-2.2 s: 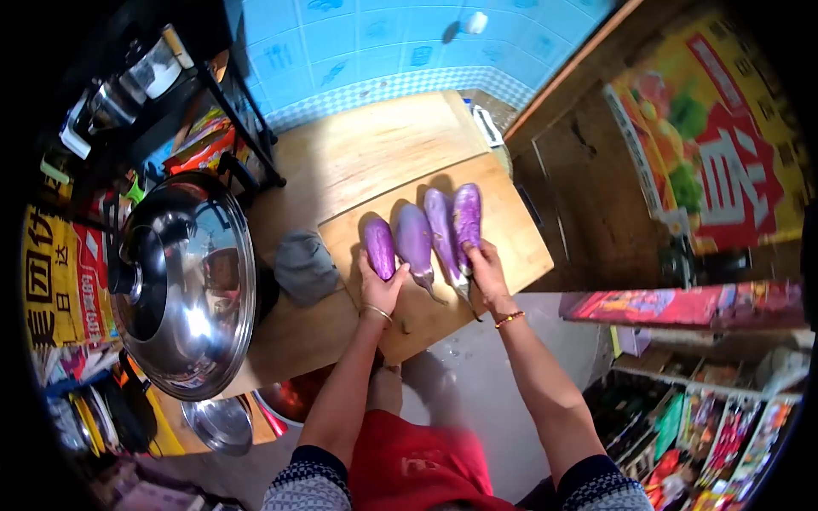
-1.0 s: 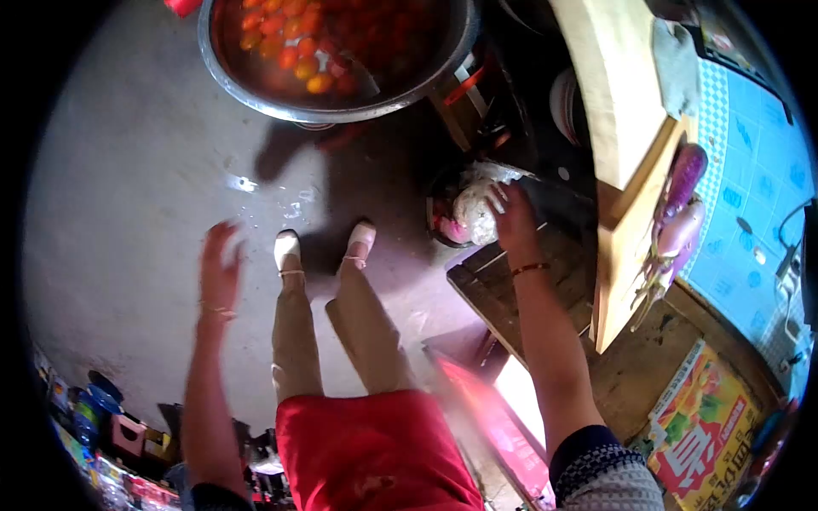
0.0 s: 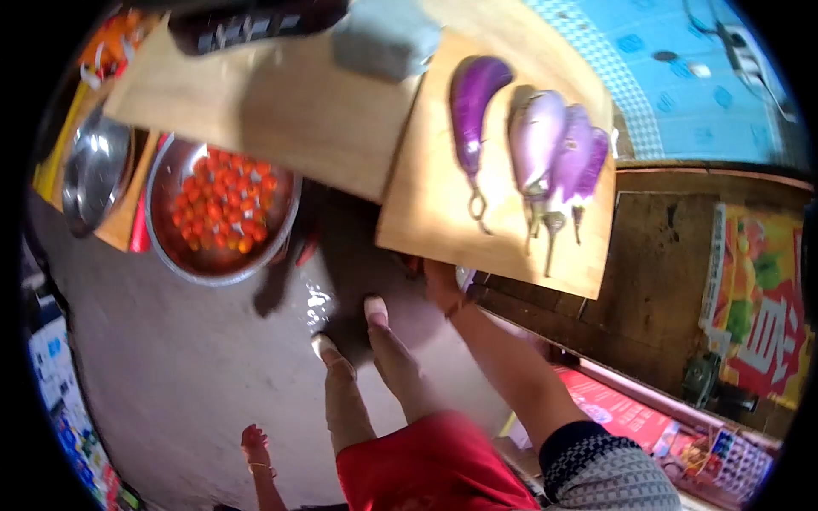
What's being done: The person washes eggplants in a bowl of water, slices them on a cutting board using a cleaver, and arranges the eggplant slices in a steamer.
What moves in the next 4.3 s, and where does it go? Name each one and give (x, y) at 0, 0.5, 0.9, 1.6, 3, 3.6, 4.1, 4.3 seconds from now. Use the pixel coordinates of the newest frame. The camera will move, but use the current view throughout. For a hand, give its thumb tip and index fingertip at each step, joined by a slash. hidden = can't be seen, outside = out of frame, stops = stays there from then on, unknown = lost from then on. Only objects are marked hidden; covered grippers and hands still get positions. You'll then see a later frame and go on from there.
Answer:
short pale lavender eggplant: (536, 138) (560, 128) (532, 104) (552, 112) stops
long light purple eggplant: (571, 156) (594, 159) (559, 139) (588, 137) stops
mottled purple eggplant: (593, 164) (593, 164) (593, 164) (595, 209) (561, 211) (587, 200) (557, 232) (543, 232)
cleaver with wooden handle: hidden (609, 379) (637, 318) (657, 281) (659, 227) (660, 249) (629, 223) (621, 218)
left hand: (254, 428)/(254, 423) (613, 242)/(636, 194) (566, 187)/(592, 131) (619, 230)/(619, 219) (608, 247)/(607, 225) (607, 206)/(611, 171) (578, 215)/(552, 213) (565, 217)/(529, 220)
right hand: (418, 267)/(420, 256) (589, 434)/(590, 421) (631, 364)/(626, 372) (650, 320)/(645, 317) (659, 266)/(654, 263) (662, 280)/(658, 277) (638, 272)/(633, 264) (634, 271)/(629, 257)

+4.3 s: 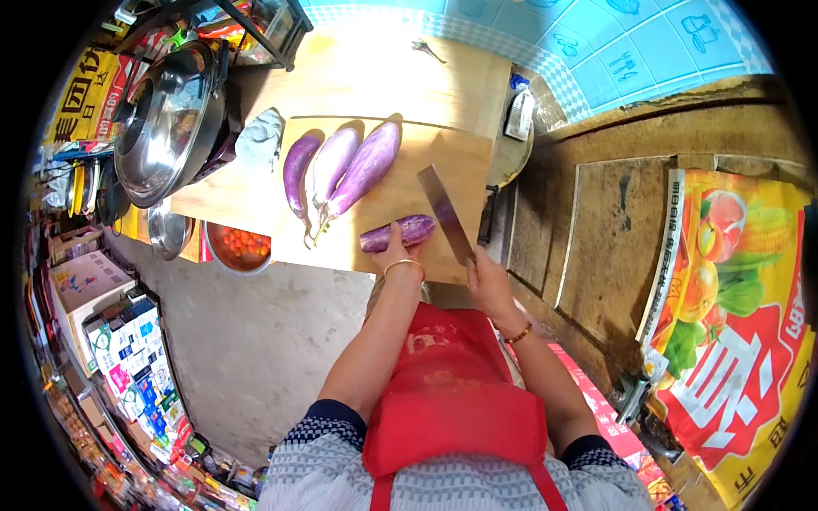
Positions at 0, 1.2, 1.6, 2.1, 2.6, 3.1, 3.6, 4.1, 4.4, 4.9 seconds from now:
mottled purple eggplant: (397, 234) (388, 200) (388, 200) (403, 192) (412, 215) (416, 221) stops
cleaver with wooden handle: (446, 215) (492, 183) (511, 184) (491, 200) (497, 204) (452, 201) (413, 217) (410, 213) (409, 212) (415, 214)
left hand: (396, 223)/(380, 227) (432, 192)/(433, 186) (418, 150)/(417, 134) (409, 197)/(401, 170) (422, 215)/(409, 188) (427, 248)/(426, 228) stops
right hand: (471, 265)/(469, 251) (499, 224)/(496, 219) (512, 222)/(511, 220) (500, 238)/(496, 233) (502, 243)/(501, 232) (483, 244)/(478, 224) (479, 256)/(463, 234) (473, 252)/(468, 241) (467, 245)/(464, 237) (464, 245)/(462, 237)

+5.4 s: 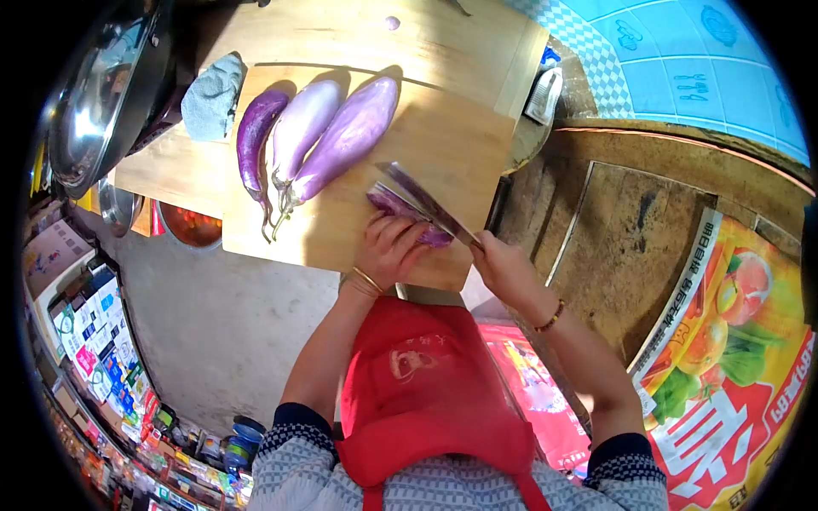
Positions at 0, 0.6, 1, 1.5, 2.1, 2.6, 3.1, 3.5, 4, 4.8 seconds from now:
long light purple eggplant: (348, 135) (348, 135) (348, 135) (348, 135) (348, 135) (348, 135) (354, 120) (324, 180) (344, 257) (338, 260)
mottled purple eggplant: (410, 217) (412, 218) (409, 219) (408, 217) (409, 218) (413, 213) (412, 152) stops
cleaver with wooden handle: (431, 206) (410, 228) (415, 235) (417, 228) (399, 209) (412, 194) (479, 121) (495, 181) (426, 219) (409, 228)
left hand: (423, 248)/(422, 227) (417, 246)/(415, 231) (415, 245)/(413, 231) (415, 245)/(412, 229) (414, 245)/(412, 229) (417, 234)/(420, 214) (381, 150)/(349, 106) (353, 220)/(284, 164) (339, 268)/(317, 260) (335, 266)/(317, 261)
right hand: (477, 252)/(475, 239) (482, 288)/(477, 272) (487, 291)/(482, 276) (479, 284)/(473, 269) (451, 262)/(454, 251) (463, 232)/(471, 226) (500, 180)/(495, 170) (509, 238)/(507, 231) (463, 280)/(469, 271) (438, 289)/(445, 280)

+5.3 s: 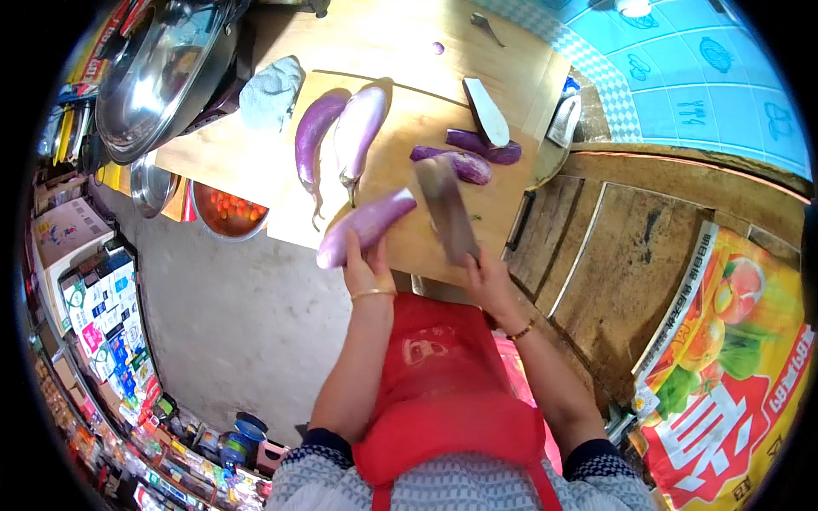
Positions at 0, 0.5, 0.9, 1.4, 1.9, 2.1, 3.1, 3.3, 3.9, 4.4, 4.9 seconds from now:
long light purple eggplant: (364, 227) (391, 213) (391, 213) (447, 215) (452, 216) (454, 215) (448, 209) (450, 210) (452, 215) (448, 215) (440, 223)
cleaver with wooden handle: (446, 211) (534, 237) (538, 241) (503, 216) (463, 211) (460, 216) (449, 197) (452, 198) (464, 210) stops
green eggplant stem: hidden (450, 199) (414, 42) stops
left hand: (351, 234)/(352, 229) (453, 224)/(462, 202) (410, 189)/(376, 150) (434, 239)/(458, 211) (452, 244)/(454, 217) (453, 241)/(451, 220) (453, 237)/(450, 214) (453, 238)/(450, 217) (455, 244)/(453, 220) (455, 240)/(453, 216) (444, 244)/(446, 225)
right hand: (466, 258)/(474, 248) (533, 281)/(534, 268) (535, 282)/(536, 270) (520, 270)/(521, 258) (504, 275)/(502, 255) (508, 280)/(508, 260) (499, 258)/(494, 241) (498, 256)/(499, 245) (496, 259)/(500, 250) (494, 265)/(500, 258) (489, 257)/(495, 251)

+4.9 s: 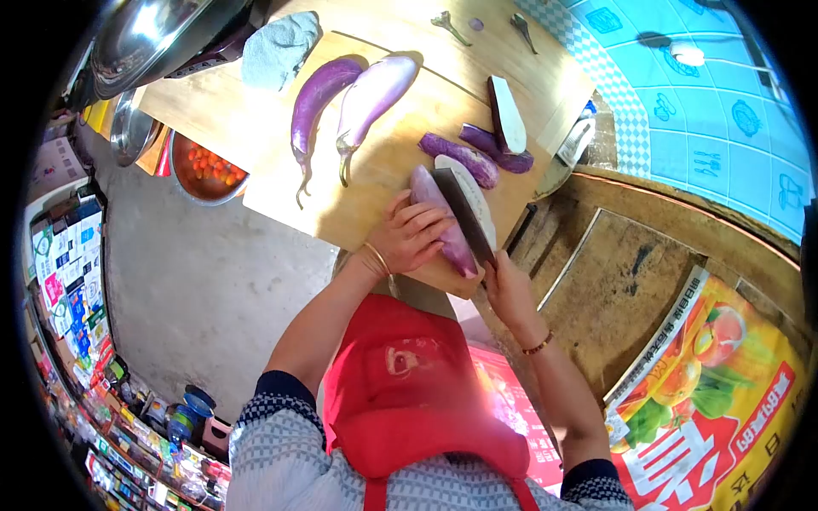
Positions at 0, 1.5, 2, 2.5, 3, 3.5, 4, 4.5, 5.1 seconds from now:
long light purple eggplant: (441, 222) (437, 214) (422, 214) (419, 217) (418, 221) (417, 221) (433, 227) (444, 216) (444, 216)
cleaver with wooden handle: (465, 216) (456, 227) (450, 212) (437, 194) (443, 205) (439, 205) (453, 225) (452, 233) (440, 216)
seedy oval eggplant slice: hidden hidden hidden hidden hidden hidden hidden (427, 228) (416, 208)
left hand: (440, 245)/(447, 225) (434, 242)/(435, 223) (434, 241)/(436, 220) (434, 243)/(435, 224) (431, 241)/(437, 225) (434, 244)/(437, 226) (435, 246)/(438, 227) (414, 250)/(421, 230) (395, 229)/(401, 212)
right hand: (486, 267)/(493, 261) (494, 296)/(492, 278) (481, 275)/(489, 263) (471, 265)/(483, 254) (471, 259)/(480, 248) (464, 260)/(475, 251) (482, 288)/(486, 272) (473, 283)/(480, 275) (467, 269)/(474, 262)

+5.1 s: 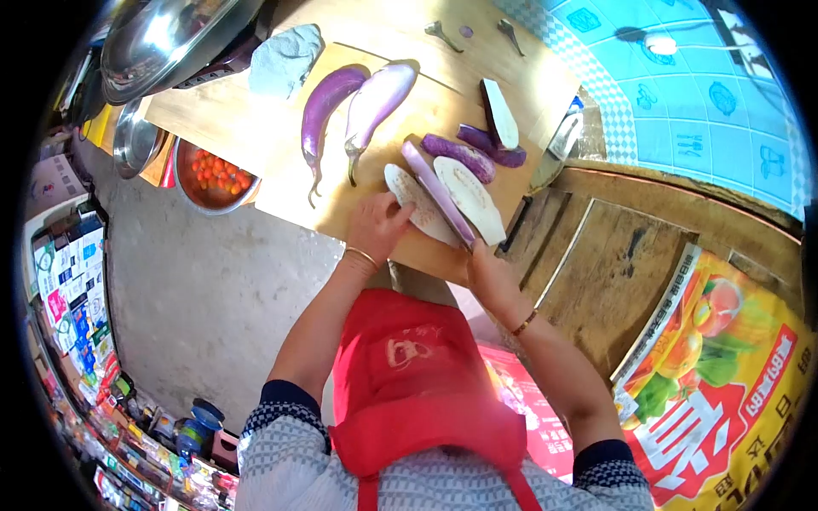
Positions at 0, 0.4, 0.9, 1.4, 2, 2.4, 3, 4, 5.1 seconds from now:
short pale lavender eggplant: (377, 102) (377, 102) (377, 102) (391, 114) (363, 230) (366, 230) (369, 226) (369, 188) (374, 187)
long light purple eggplant: (438, 193) (438, 193) (451, 136) (450, 144) stops
cleaver with wooden handle: (444, 210) (448, 211) (501, 178) (472, 214) (423, 227) (426, 223) (407, 196) (496, 249) (441, 228)
brownish eggplant stem: hidden hidden hidden hidden hidden hidden hidden (421, 74) (402, 27)
seedy oval eggplant slice: (421, 204) (405, 215) (437, 164) stops
left hand: (403, 223)/(407, 207) (389, 229)/(400, 216) (417, 173)/(425, 150) (402, 118)/(376, 69) (354, 220)/(325, 232) (355, 222)/(331, 226) (374, 249)/(367, 211) (411, 143)/(385, 88) (377, 210)/(384, 180)
right hand: (472, 257)/(477, 250) (477, 268)/(484, 252) (519, 232)/(520, 225) (487, 265)/(485, 258) (447, 282)/(449, 269) (449, 274)/(454, 262) (432, 251)/(438, 242) (494, 293)/(495, 281) (458, 278)/(463, 272)

